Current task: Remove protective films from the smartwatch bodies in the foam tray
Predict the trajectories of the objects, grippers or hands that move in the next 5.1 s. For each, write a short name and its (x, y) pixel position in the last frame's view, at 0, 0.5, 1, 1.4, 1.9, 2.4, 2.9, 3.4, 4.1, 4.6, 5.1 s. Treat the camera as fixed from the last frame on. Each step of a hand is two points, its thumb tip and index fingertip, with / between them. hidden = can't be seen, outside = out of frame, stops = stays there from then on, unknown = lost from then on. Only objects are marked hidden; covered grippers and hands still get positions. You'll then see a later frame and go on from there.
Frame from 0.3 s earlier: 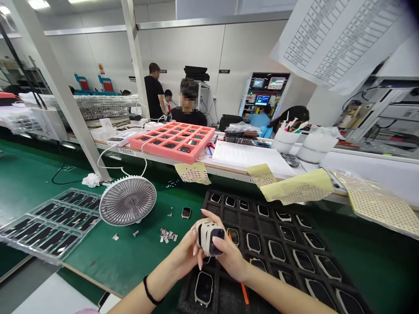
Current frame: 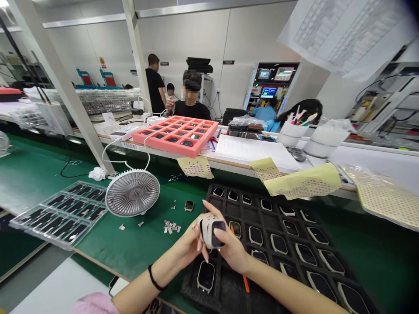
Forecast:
stack of silver smartwatch bodies: (212, 232) (221, 218) (217, 223) (213, 233) (211, 255) (210, 265) (212, 257) (214, 250) (213, 260) (210, 283) (211, 271)
left hand: (197, 222)/(214, 214) (178, 231)/(180, 227) (195, 226)/(194, 227) (203, 239)/(206, 242) (205, 269)/(199, 243) (183, 230)/(183, 225) (173, 226)/(176, 224) (178, 223)/(176, 223) (202, 265)/(204, 265) (204, 302)/(198, 268) (174, 234)/(179, 229)
right hand: (214, 228)/(202, 200) (222, 213)/(217, 191) (218, 211)/(206, 200) (212, 220)/(198, 224) (205, 247)/(192, 242) (206, 254)/(199, 239) (211, 243)/(204, 229) (214, 236)/(203, 227) (210, 240)/(199, 268) (203, 270)/(191, 269) (208, 257)/(200, 242)

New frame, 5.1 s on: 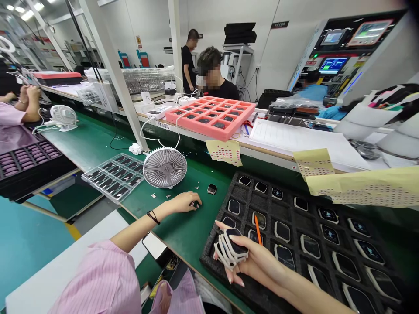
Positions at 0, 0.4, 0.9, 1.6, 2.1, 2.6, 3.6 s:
stack of silver smartwatch bodies: (230, 248) (235, 237) (232, 236) (234, 255) (237, 253) (235, 253) (267, 200)
left hand: (195, 209)/(201, 206) (207, 206)/(206, 205) (225, 229)/(231, 231) (228, 267)/(228, 248) (238, 266)/(235, 256) (237, 267)/(244, 239) (275, 215)/(280, 192)
right hand: (230, 235)/(221, 221) (236, 221)/(221, 212) (232, 221)/(220, 243) (234, 236)/(204, 238) (236, 236)/(222, 251) (230, 240)/(217, 243) (280, 201)/(269, 181)

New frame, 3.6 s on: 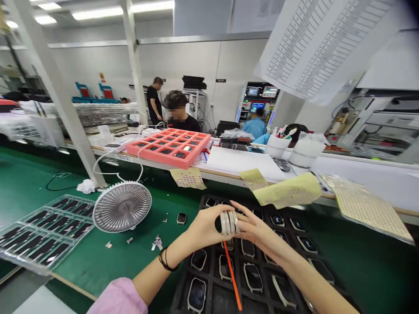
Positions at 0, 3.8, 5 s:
stack of silver smartwatch bodies: (227, 223) hidden (256, 228)
left hand: (235, 237)/(235, 213) (216, 211)/(218, 208) (254, 240)/(261, 217)

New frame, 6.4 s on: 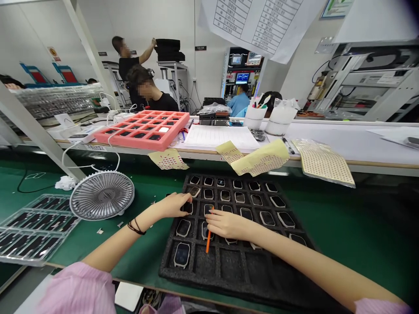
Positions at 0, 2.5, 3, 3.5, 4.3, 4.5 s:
stack of silver smartwatch bodies: hidden (243, 208) (209, 209) (192, 212) (189, 204) (191, 206)
orange plastic stick: (209, 235) (239, 145) stops
left hand: (186, 213)/(190, 204) (245, 221)/(249, 206) (207, 217)/(215, 198) (151, 227)/(152, 224) (176, 206)/(176, 207) (177, 204)/(180, 201)

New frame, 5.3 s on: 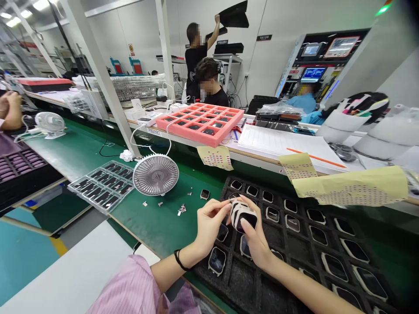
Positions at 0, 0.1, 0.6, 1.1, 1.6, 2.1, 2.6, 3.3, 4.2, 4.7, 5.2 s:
stack of silver smartwatch bodies: (243, 217) (244, 222) (232, 224) (237, 220) (232, 228) (232, 250) (228, 256) (229, 248) (234, 247) (231, 256) (234, 253)
left hand: (231, 206)/(232, 205) (232, 208)/(232, 209) (216, 212)/(222, 200) (180, 217)/(181, 214) (215, 235)/(219, 238) (221, 257)/(223, 255) (224, 269)/(217, 239) (187, 208)/(182, 207) (222, 249)/(226, 252) (223, 260)/(222, 250) (192, 208)/(191, 207)
right hand: (242, 220)/(241, 201) (245, 223)/(241, 202) (236, 219)/(229, 198) (240, 212)/(234, 194) (233, 215)/(218, 206) (229, 234)/(217, 243) (223, 243)/(215, 252) (228, 231)/(216, 224) (232, 229)/(216, 222) (228, 240)/(216, 243) (232, 239)/(223, 226)

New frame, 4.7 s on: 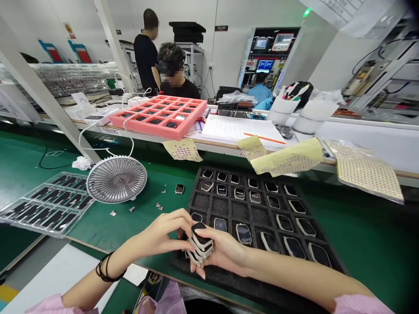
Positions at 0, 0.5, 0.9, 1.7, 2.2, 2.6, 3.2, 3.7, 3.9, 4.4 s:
stack of silver smartwatch bodies: (200, 244) (205, 240) (203, 239) (209, 240) (208, 244) (209, 254) (220, 208) (227, 215) (227, 219) (234, 214)
left hand: (192, 251)/(191, 242) (165, 207)/(164, 207) (161, 210)/(164, 212) (198, 238)/(207, 237) (197, 239)/(208, 237) (204, 251)/(210, 235) (216, 217)/(223, 196) (232, 225)/(233, 203) (235, 231)/(238, 209) (227, 225)/(226, 201)
right hand: (196, 230)/(186, 236) (201, 228)/(196, 217) (200, 226)/(193, 217) (209, 223)/(197, 238) (207, 224)/(194, 250) (206, 234)/(197, 266) (212, 207)/(221, 181) (228, 213)/(217, 203) (226, 218)/(220, 214) (228, 215)/(222, 209)

